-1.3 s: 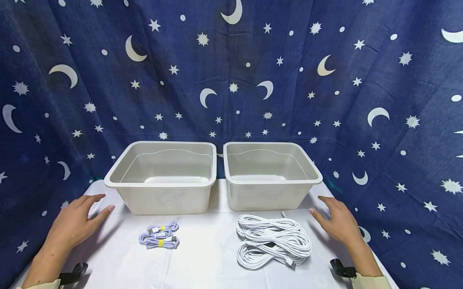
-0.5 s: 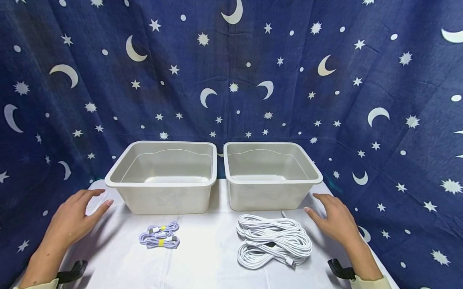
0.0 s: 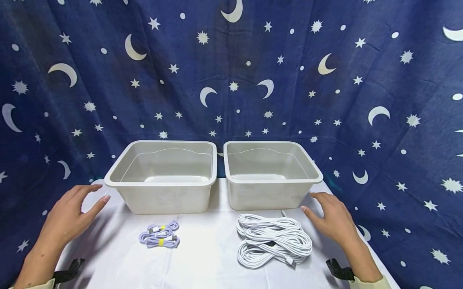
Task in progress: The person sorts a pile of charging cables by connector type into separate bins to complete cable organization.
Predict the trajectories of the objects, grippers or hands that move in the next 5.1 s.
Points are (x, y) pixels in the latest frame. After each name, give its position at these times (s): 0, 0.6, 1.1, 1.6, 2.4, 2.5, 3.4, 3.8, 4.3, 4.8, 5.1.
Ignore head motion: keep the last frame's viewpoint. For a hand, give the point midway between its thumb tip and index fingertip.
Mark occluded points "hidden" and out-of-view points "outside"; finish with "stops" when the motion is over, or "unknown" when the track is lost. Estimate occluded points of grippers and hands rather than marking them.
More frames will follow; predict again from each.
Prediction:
left hand: (103, 193) (103, 189) (104, 187) (111, 183) (136, 181) (137, 182) (139, 187) stops
right hand: (309, 202) (302, 204) (291, 207) (279, 207) (257, 208) (254, 208) (228, 214) (214, 216) (199, 222) (183, 228) (173, 231)

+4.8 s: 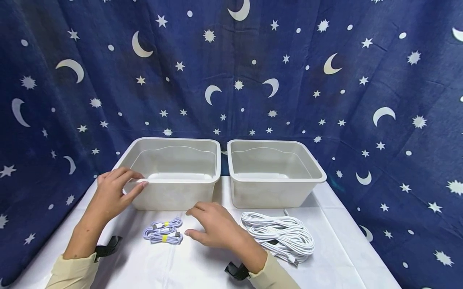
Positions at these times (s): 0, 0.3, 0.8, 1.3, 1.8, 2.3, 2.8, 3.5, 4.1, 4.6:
purple coiled cable with wide yellow tie: (165, 238) (165, 238) (165, 238) (165, 239) (165, 238) (166, 239) (169, 234) (177, 217) (172, 206) (178, 191)
right hand: (187, 225) (177, 228) (168, 229) (173, 237) (174, 243) (175, 240) (173, 233) (173, 219) (178, 206) (184, 192)

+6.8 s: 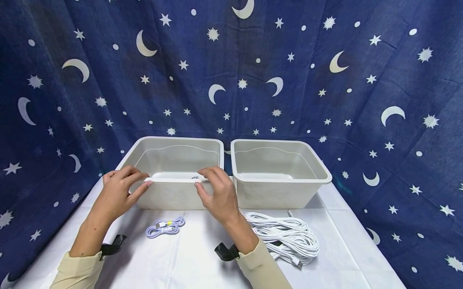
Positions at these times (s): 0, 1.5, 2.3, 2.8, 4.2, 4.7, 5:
right hand: (198, 178) (170, 201) (163, 214) (164, 220) (167, 233) stops

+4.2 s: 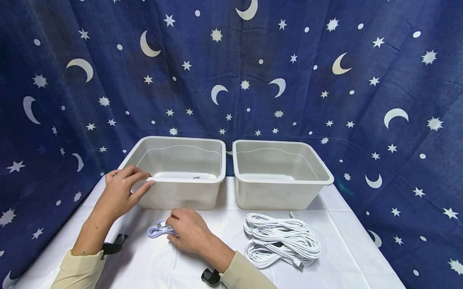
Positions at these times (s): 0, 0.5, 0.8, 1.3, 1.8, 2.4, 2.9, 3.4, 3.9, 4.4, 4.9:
purple coiled cable with white tie: (163, 231) (163, 231) (163, 232) (163, 234) (164, 236) (163, 232) (163, 226) (165, 218) (169, 208) (172, 200) (181, 190)
right hand: (168, 233) (170, 235) (170, 235) (173, 236) (173, 235) (173, 231) (173, 227) (176, 218) (178, 210) (182, 201) (189, 192)

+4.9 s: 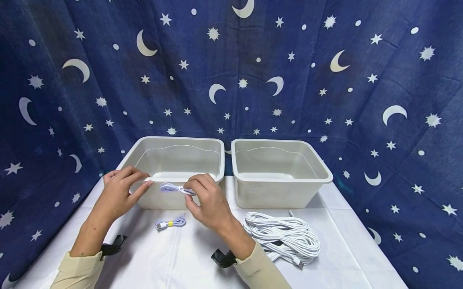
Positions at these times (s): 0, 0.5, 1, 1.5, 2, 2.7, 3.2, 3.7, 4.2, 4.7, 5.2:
purple coiled cable with white tie: (179, 189) (192, 176) (199, 171) hidden hidden hidden hidden hidden hidden hidden hidden
right hand: (187, 192) (199, 180) (206, 174) (207, 173) (201, 177) (189, 185) (179, 195) (172, 202) (168, 209) (170, 216) (170, 224)

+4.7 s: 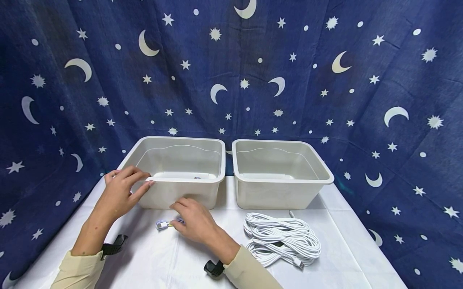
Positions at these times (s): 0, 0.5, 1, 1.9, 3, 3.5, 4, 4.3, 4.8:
purple coiled cable with narrow yellow tie: (170, 224) (170, 224) (171, 225) (175, 227) (174, 211) (174, 207) (179, 194) (187, 185) (199, 176)
right hand: (171, 216) (170, 224) (177, 229) (180, 229) (177, 212) (178, 207) (182, 194) (189, 185) (202, 177)

